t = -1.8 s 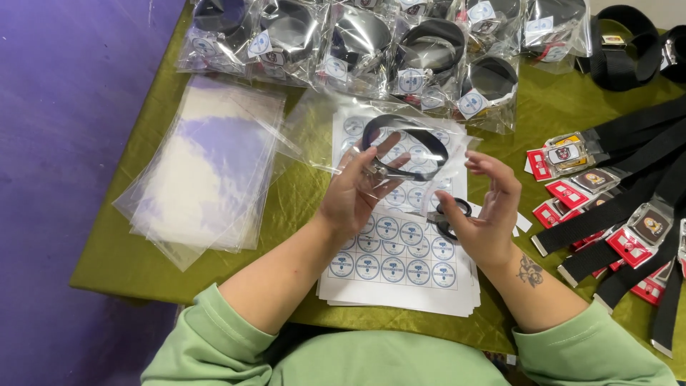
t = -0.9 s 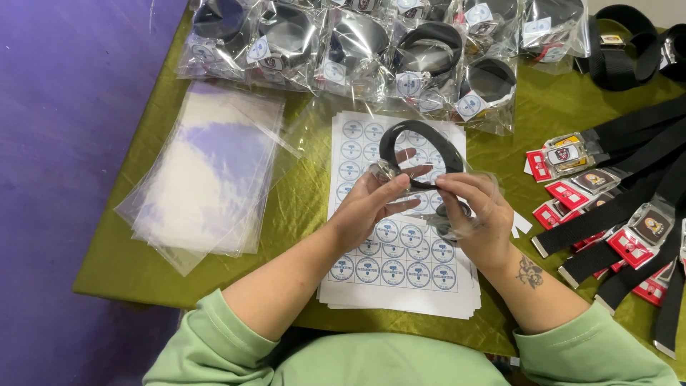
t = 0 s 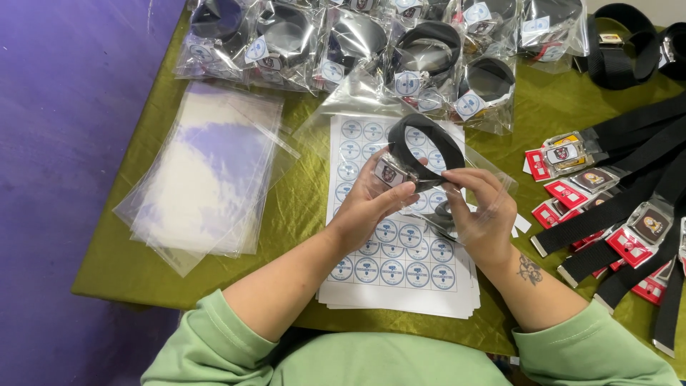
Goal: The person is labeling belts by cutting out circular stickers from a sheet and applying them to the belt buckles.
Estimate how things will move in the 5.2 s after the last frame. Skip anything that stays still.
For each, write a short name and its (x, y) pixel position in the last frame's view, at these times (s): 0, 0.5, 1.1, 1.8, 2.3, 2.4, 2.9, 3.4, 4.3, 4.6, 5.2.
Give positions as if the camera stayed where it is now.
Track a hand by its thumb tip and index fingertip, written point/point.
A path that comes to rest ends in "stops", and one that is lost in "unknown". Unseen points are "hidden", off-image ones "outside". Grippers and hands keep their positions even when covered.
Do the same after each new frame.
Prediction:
coiled black belt with metal buckle: (422, 153) (415, 156) (409, 162) (413, 162) (418, 159) (419, 157) (416, 162) (411, 152) (394, 135) (409, 134) (409, 134)
clear plastic bag: (407, 152) (408, 161) (411, 170) (427, 177) (437, 185) (437, 186) (436, 185) (434, 180) (439, 151) (447, 148) (456, 144)
strip of round blue stickers: (389, 231) (389, 231) (389, 231) (389, 231) (389, 231) (389, 231) (389, 231) (389, 231) (389, 231) (389, 231) (393, 211)
left hand: (411, 188)/(400, 153) (422, 191)/(405, 148) (385, 162)/(384, 135) (401, 174)/(380, 140) (424, 196)/(405, 160) (417, 185)/(402, 157) (403, 174)/(390, 148) (404, 170)/(394, 156) (396, 174)/(376, 161) (377, 201)/(370, 200) (386, 215)/(384, 212)
right hand: (448, 183)/(445, 174) (423, 195)/(425, 184) (419, 194)/(419, 185) (418, 196)/(421, 190) (421, 198)/(422, 187) (423, 198)/(425, 187) (422, 201)/(422, 189) (423, 197)/(420, 179) (514, 159)/(496, 131) (524, 147)/(569, 125) (457, 236)/(455, 215)

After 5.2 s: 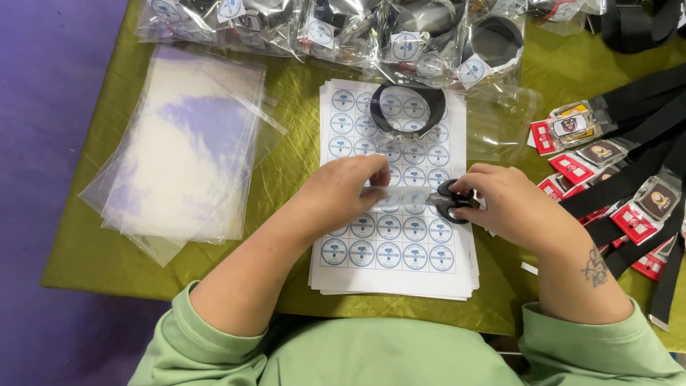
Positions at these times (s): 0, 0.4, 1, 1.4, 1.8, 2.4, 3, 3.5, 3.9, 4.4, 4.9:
black-handled scissors: (442, 199) (464, 149) (496, 143) (504, 143) (460, 161) (498, 155) (422, 185) stops
strip of round blue stickers: (394, 198) (384, 114) (421, 120) (431, 137) (377, 74) (438, 133) (370, 105) (388, 127) (392, 133) (393, 136) (392, 139)
left hand: (382, 194)/(380, 191) (370, 127)/(368, 119) (403, 150)/(401, 139) (423, 196)/(408, 128) (383, 138)/(375, 134) (433, 191)/(421, 166) (386, 152)/(375, 137) (403, 158)/(382, 141) (411, 161)/(390, 145) stops
right hand: (457, 215)/(455, 193) (459, 168)/(454, 155) (466, 155)/(468, 153) (463, 155)/(476, 152) (435, 181)/(438, 174) (460, 162)/(475, 157) (421, 228)/(399, 203) (414, 226)/(398, 199) (410, 227)/(397, 199) (410, 225)/(398, 199) (406, 216)/(398, 200)

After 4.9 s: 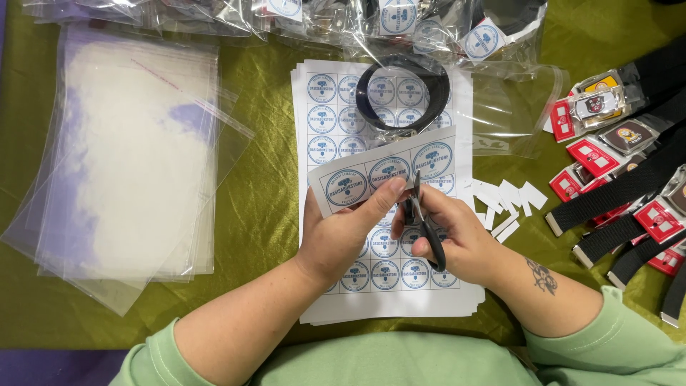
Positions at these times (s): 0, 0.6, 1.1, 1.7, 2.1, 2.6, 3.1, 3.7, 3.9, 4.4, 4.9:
black-handled scissors: (417, 208) (415, 199) (414, 197) (427, 201) (427, 195) (406, 208) (406, 208) (407, 205) (438, 188) (496, 177) (435, 198)
strip of round blue stickers: (386, 174) (384, 171) (383, 171) (386, 186) (380, 182) (352, 192) (353, 194) (374, 218) stops
single round blue sticker: hidden hidden hidden (449, 165) (447, 156) (408, 177) (408, 181) (395, 158) (361, 155) (416, 191) (376, 160)
left hand: (413, 178)/(384, 151) (410, 178)/(381, 147) (409, 181)/(382, 150) (429, 187)/(401, 165) (358, 166)/(356, 132) (376, 195)/(405, 178) (375, 197)/(408, 169) (377, 176)/(386, 136) (369, 163)/(364, 143) (411, 205)/(409, 184) (372, 161)/(369, 161)
right hand: (405, 250)/(394, 216) (396, 236)/(403, 226) (395, 231)/(405, 226) (407, 234)/(407, 209) (409, 223)/(414, 213) (398, 240)/(416, 230) (399, 239)/(415, 226) (399, 237)/(420, 226) (413, 211)/(427, 203) (438, 179)/(462, 174) (403, 227)/(409, 211)

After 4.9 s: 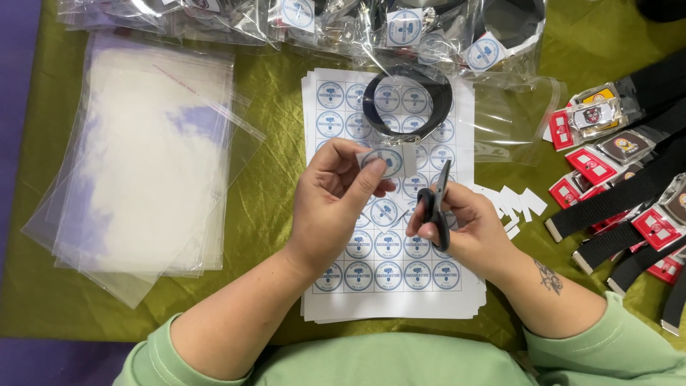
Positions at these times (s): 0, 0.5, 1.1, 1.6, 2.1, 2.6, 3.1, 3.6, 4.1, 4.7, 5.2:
black-handled scissors: (438, 202) (422, 212) (423, 213) (421, 213) (418, 209) (414, 209) (414, 207) (416, 209) (417, 208) (422, 208) (418, 221)
single round blue sticker: (383, 163) (393, 177) (397, 182) (394, 179) (393, 179) (384, 182) (385, 182) (390, 186) (392, 186) (387, 181) (374, 174)
left hand: (379, 164)/(377, 164) (385, 175)/(376, 179) (388, 182)/(382, 185) (386, 178)/(380, 181) (384, 179)/(376, 180) (390, 175)/(380, 171) (385, 174)/(380, 174) (392, 177)/(388, 177) (394, 177)/(391, 179) (393, 172)/(388, 171) (384, 169)/(374, 164)
right hand: (408, 230)/(413, 215) (412, 262)/(398, 213) (409, 258)/(397, 212) (405, 249)/(402, 223) (401, 238)/(406, 228) (399, 238)/(408, 230) (399, 234)/(409, 229) (398, 235)/(407, 226) (399, 232)/(411, 226) (402, 224)/(412, 216) (425, 211)/(429, 193)

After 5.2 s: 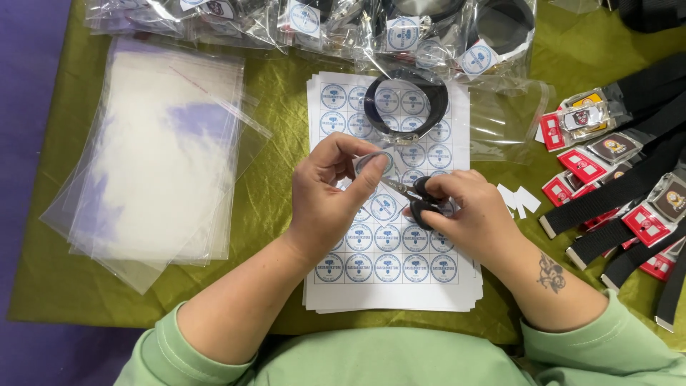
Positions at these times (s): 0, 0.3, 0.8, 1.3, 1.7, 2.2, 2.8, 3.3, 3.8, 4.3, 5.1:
coiled black belt with metal buckle: (406, 107) (406, 107) (406, 107) (406, 107) (406, 107) (406, 107) (406, 107) (406, 107) (406, 107) (406, 107) (407, 124)
clear plastic bag: (458, 114) (458, 114) (458, 114) (458, 114) (458, 114) (458, 114) (458, 114) (458, 114) (458, 114) (458, 114) (442, 153)
black-handled scissors: (414, 195) (413, 204) (409, 238) stops
single round blue sticker: (374, 164) (371, 159) (385, 170) (381, 167) (381, 168) (408, 185) (432, 177) (431, 184) (547, 124) (531, 113) (438, 152)
small white paper offcut: hidden hidden (422, 175) (411, 165) (476, 201) hidden hidden hidden hidden hidden hidden
left hand: (383, 159)/(374, 155) (374, 154)/(372, 149) (397, 176)/(399, 165) (387, 169)/(394, 162) (391, 173)/(396, 169) (410, 192)/(411, 174) (418, 208)/(417, 202) (415, 196)/(415, 196) (411, 191)/(409, 192) (369, 154)/(366, 120) (376, 163)/(362, 114)
right hand: (423, 207)/(427, 189) (427, 208)/(437, 204) (434, 184)/(426, 176) (451, 189)/(420, 167) (497, 194)/(480, 194) (422, 200)/(422, 190) (454, 174)/(452, 173) (453, 177)/(449, 177) (557, 132)/(566, 132) (541, 118)/(549, 123) (455, 155)/(451, 151)

